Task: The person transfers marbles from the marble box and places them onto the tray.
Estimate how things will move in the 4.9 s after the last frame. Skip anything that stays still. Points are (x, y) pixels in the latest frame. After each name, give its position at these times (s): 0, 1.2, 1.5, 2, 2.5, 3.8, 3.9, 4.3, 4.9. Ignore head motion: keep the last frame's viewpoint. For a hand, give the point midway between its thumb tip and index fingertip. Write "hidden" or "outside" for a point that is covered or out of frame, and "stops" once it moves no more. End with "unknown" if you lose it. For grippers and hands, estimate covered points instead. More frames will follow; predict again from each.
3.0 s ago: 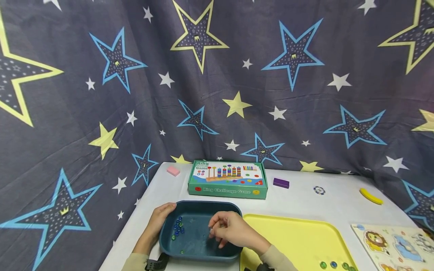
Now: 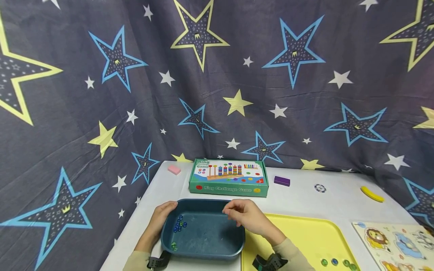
green glass marble: (174, 246) (175, 248) (175, 249) (179, 248) (200, 228) (252, 213) (252, 215) (251, 221) (252, 222)
right hand: (230, 213) (182, 251) (183, 253) (188, 249) (206, 230) (259, 216) (259, 217) (257, 223) (257, 224)

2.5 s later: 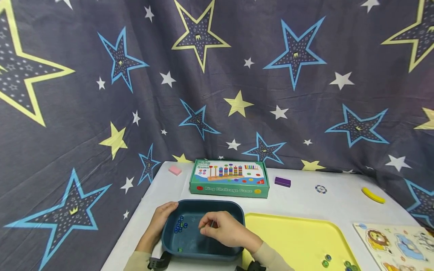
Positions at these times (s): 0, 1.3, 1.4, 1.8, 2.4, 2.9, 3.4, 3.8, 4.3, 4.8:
green glass marble: (201, 230) (253, 214) (252, 216) (251, 222) (252, 223) (261, 229) (276, 240) (301, 258) (301, 258) hidden
right hand: (206, 231) (260, 217) (259, 218) (257, 224) (257, 225) (250, 211) (218, 223) (197, 228) (185, 236) (179, 248)

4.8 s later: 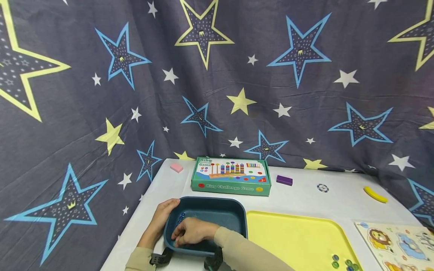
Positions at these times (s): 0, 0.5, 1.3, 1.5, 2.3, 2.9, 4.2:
green glass marble: hidden (178, 246) (202, 229) (220, 219) (254, 211) (255, 221) (255, 221)
right hand: (181, 244) (187, 250) (208, 231) (225, 220) (259, 213) (260, 222) (260, 222)

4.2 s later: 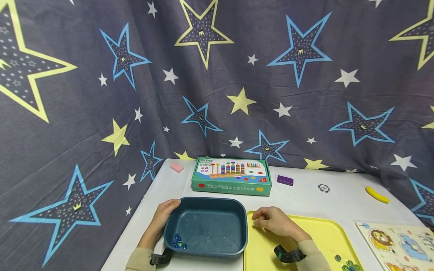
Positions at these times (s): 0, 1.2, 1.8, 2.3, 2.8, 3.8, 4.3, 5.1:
green glass marble: (255, 221) (294, 251) hidden hidden hidden hidden hidden hidden
blue glass marble: (184, 246) (184, 246) (184, 246) (184, 246) (184, 247) (217, 225) (240, 215) (265, 221)
right hand: (260, 222) (215, 228) (195, 248) (193, 251) (193, 251) (221, 228) (245, 216) (270, 223)

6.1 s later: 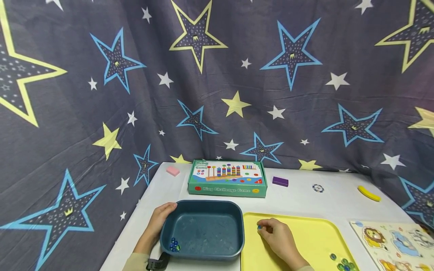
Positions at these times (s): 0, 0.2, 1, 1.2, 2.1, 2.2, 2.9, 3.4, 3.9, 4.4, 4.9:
blue glass marble: (259, 227) (259, 226) (294, 251) (307, 261) (307, 261) (307, 261) hidden hidden hidden hidden hidden
blue glass marble: hidden hidden hidden hidden hidden hidden hidden (175, 249) (177, 249) (197, 236) (236, 218)
right hand: (265, 229) (265, 228) (254, 218) (233, 221) (195, 239) (191, 242) (183, 252) (183, 255) (184, 253) (202, 238) (242, 219)

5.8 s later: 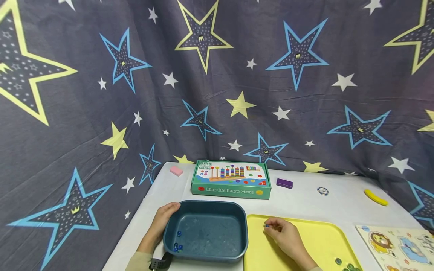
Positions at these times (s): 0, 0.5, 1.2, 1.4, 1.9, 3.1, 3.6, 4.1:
blue glass marble: (267, 225) (267, 228) (278, 237) (282, 240) (292, 248) hidden hidden hidden
dark glass marble: hidden hidden hidden (180, 248) (180, 248) (180, 247) (181, 249) (188, 241)
right hand: (272, 227) (271, 229) (268, 219) (256, 216) (210, 223) (187, 250) (189, 254) (193, 243)

